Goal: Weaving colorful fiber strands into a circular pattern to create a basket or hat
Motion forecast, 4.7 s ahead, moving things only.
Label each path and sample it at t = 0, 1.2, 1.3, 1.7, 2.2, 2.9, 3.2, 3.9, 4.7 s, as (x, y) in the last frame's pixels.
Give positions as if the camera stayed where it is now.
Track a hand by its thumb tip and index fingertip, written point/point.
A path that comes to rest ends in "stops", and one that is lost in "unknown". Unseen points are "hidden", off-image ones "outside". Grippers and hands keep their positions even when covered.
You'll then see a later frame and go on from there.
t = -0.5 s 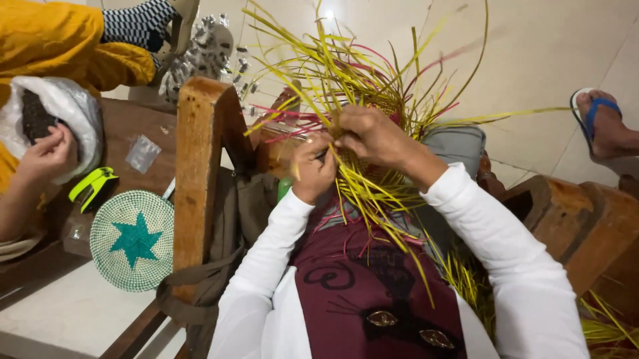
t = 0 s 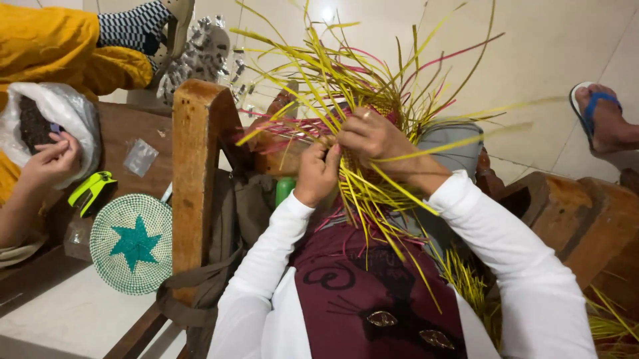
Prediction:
yellow and pink woven fiber piece with loose strands: (359, 128) (361, 130) (361, 129) (361, 130) (361, 130) (362, 133) (362, 131) (355, 150) (360, 148)
left hand: (333, 145)/(341, 151) (336, 146)/(340, 145) (331, 153)/(332, 154) (341, 154)/(346, 149) (336, 146)/(342, 141) (337, 144)/(343, 141) (332, 141)/(340, 148) (332, 165)/(329, 164) (333, 151)/(334, 146)
right hand: (342, 143)/(335, 141) (334, 138)/(334, 134) (341, 142)/(341, 138) (337, 148)/(332, 148) (348, 139)/(345, 139) (350, 140)/(343, 148) (334, 131)/(333, 134) (345, 214)/(344, 204) (342, 159)/(336, 156)

